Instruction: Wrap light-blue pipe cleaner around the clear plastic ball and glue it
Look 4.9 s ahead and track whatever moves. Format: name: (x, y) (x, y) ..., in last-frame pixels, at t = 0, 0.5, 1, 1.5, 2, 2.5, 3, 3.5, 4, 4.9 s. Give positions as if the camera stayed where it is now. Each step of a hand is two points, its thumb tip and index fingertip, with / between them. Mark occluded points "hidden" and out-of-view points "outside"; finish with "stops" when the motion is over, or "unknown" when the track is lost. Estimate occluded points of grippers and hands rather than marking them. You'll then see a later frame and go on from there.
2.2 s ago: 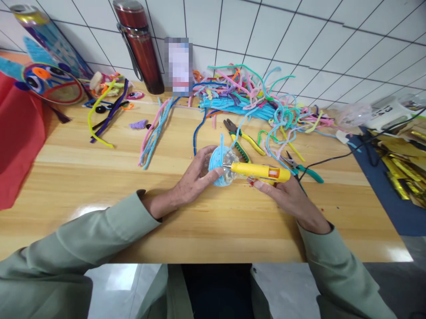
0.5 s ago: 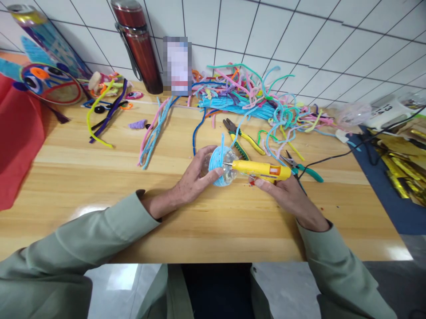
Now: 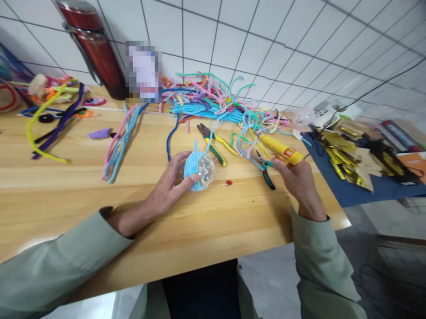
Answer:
yellow hot glue gun: (281, 150) (293, 158) (289, 163) stops
left hand: (197, 175)/(193, 156) (201, 180)/(197, 157) (203, 181)/(199, 157) (204, 181)/(199, 158) (204, 181)/(200, 158) (205, 182)/(200, 158) (205, 182)/(200, 158) (206, 186)/(204, 160) (206, 187)/(204, 161) (203, 179)/(198, 157)
right hand: (271, 160)/(271, 154) (296, 166)/(295, 159) (209, 179)/(191, 177) (212, 176)/(199, 174) (209, 178)/(201, 175) (213, 178)/(202, 170) (214, 176)/(208, 160) (216, 168)/(214, 162) (215, 166)/(213, 167) (204, 191)/(199, 171)

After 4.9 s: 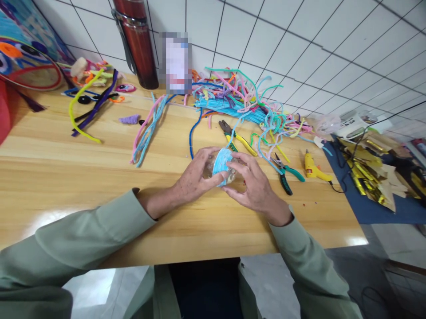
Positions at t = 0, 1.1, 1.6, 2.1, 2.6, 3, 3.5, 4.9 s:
left hand: (225, 175)/(222, 152) (225, 171)/(221, 153) (224, 169)/(220, 153) (224, 169)/(220, 154) (223, 170)/(220, 154) (224, 164)/(220, 154) (223, 165)/(219, 154) (228, 180)/(220, 156)

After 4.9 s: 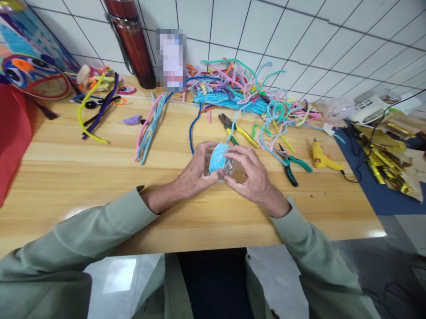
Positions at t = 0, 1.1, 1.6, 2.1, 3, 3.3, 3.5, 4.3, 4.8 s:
left hand: (226, 172)/(218, 149) (220, 164)/(215, 149) (221, 163)/(214, 149) (219, 165)/(215, 149) (220, 160)/(216, 145) (220, 161)/(215, 146) (221, 163)/(215, 147) stops
right hand: (224, 172)/(222, 156) (220, 178)/(227, 149) (218, 180)/(230, 150) (218, 181)/(233, 150) (219, 179)/(231, 152) (219, 180)/(232, 151) (219, 180)/(230, 153) (224, 179)/(223, 155) (223, 178)/(220, 156)

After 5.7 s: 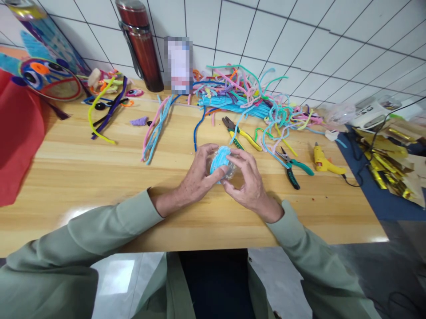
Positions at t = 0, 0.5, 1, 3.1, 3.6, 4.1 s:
right hand: (225, 178)/(225, 157) (223, 179)/(223, 161) (226, 181)/(226, 159) (228, 175)/(226, 156) (277, 156)/(277, 146) (321, 169)/(317, 158)

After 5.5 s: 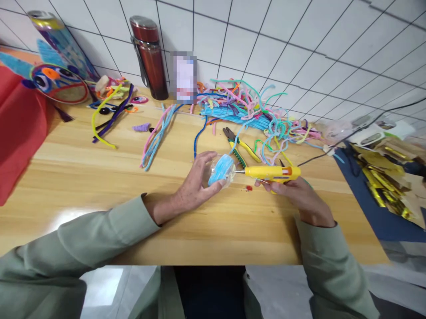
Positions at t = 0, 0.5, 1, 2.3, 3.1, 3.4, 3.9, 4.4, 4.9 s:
yellow hot glue gun: (272, 174) (262, 178) (262, 177) stops
right hand: (269, 184)/(265, 188) (258, 186)/(252, 184) (257, 185)/(251, 186) (255, 186)/(250, 185) (255, 185)/(250, 186) (255, 186)/(251, 187) (255, 186)/(250, 186) stops

